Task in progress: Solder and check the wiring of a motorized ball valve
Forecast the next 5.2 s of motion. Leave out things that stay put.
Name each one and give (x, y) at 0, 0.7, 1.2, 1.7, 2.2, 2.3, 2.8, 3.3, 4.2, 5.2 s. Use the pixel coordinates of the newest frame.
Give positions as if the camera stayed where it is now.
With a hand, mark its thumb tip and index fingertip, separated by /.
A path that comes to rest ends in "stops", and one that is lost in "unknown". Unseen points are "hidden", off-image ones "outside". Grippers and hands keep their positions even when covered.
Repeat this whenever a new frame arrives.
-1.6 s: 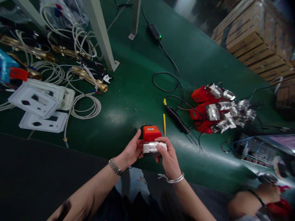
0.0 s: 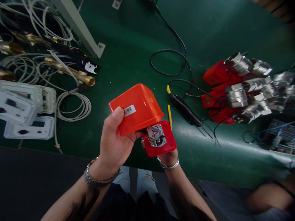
orange actuator cover: (136, 110) (139, 118) (139, 120) (110, 129) (106, 138) (106, 137) (107, 138) (111, 142) (115, 143) (117, 137)
steel ball valve with red base plate: (159, 139) (162, 146) (163, 149) (137, 153) (133, 157) (134, 156) (136, 155) (141, 160) (145, 160) (150, 167)
left hand: (120, 107)/(139, 104) (121, 112)/(133, 103) (119, 112)/(134, 111) (94, 127)/(112, 117) (94, 135)/(108, 127) (94, 134)/(108, 127) (93, 138)/(111, 128) (95, 143)/(115, 133) (101, 142)/(121, 134) (123, 148)/(108, 135)
right hand: (171, 145)/(160, 131) (176, 148)/(161, 133) (174, 147)/(161, 130) (144, 152)/(141, 142) (139, 155)/(137, 146) (141, 155)/(138, 146) (143, 156)/(140, 146) (150, 160)/(142, 150) (152, 157)/(146, 151) (159, 159)/(152, 152)

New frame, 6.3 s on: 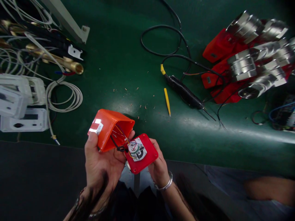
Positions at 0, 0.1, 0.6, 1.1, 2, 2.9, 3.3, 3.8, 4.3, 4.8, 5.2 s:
orange actuator cover: (111, 130) (113, 131) (115, 134) (117, 134) (134, 119) (147, 119) (156, 130) (153, 138) (155, 149) (151, 167) (150, 142)
steel ball valve with red base plate: (141, 153) (142, 155) (144, 157) (146, 159) (152, 142) (148, 143) (143, 145) (139, 144) (141, 145) (144, 132) (150, 133)
left hand: (95, 130)/(115, 121) (97, 132)/(115, 121) (97, 136)/(119, 125) (95, 139)/(119, 127) (123, 120)/(135, 112) (136, 124)/(144, 114) (154, 153)/(140, 133) (153, 158)/(135, 124) (157, 155)/(144, 125) (142, 171)/(145, 151) (139, 150)/(149, 151)
right hand: (148, 152)/(145, 141) (148, 153)/(145, 142) (151, 156)/(147, 143) (158, 158)/(150, 145) (160, 147)/(151, 135) (144, 118)/(147, 99) (156, 143)/(153, 116) (153, 155)/(152, 125) (157, 172)/(159, 129) (157, 174)/(155, 150) (154, 147)/(151, 146)

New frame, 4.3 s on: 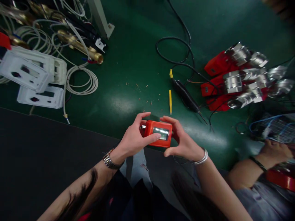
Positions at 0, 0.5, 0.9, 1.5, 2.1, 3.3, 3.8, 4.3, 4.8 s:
orange actuator cover: (159, 134) (155, 145) (153, 132) (152, 126) stops
steel ball valve with red base plate: (148, 129) (154, 117) (153, 123) (155, 134) stops
left hand: (161, 137)/(151, 115) (147, 149)/(155, 130) (143, 136)/(152, 137) (125, 120)/(129, 118) (146, 110)/(143, 111) (146, 125)/(149, 125) (146, 127)/(147, 124) (141, 101)/(138, 96) (131, 98)/(129, 96)
right hand: (160, 150)/(164, 119) (159, 152)/(162, 131) (155, 137)/(153, 134) (165, 116)/(161, 112) (152, 104)/(151, 105) (158, 124)/(161, 124) (159, 127)/(160, 122) (147, 103)/(148, 101) (145, 101)/(146, 99)

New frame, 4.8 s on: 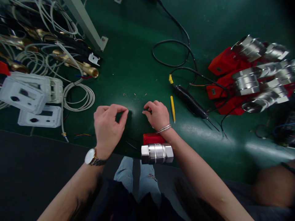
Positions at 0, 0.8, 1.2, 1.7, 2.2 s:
left hand: (127, 113)/(125, 111) (143, 168)/(144, 170) (150, 160)/(146, 160) (150, 159)/(146, 160) (146, 160)/(145, 162)
right hand: (145, 111)/(145, 109) (172, 117)/(175, 115) (185, 159)/(186, 157) (176, 137)/(176, 137) (172, 114)/(170, 113)

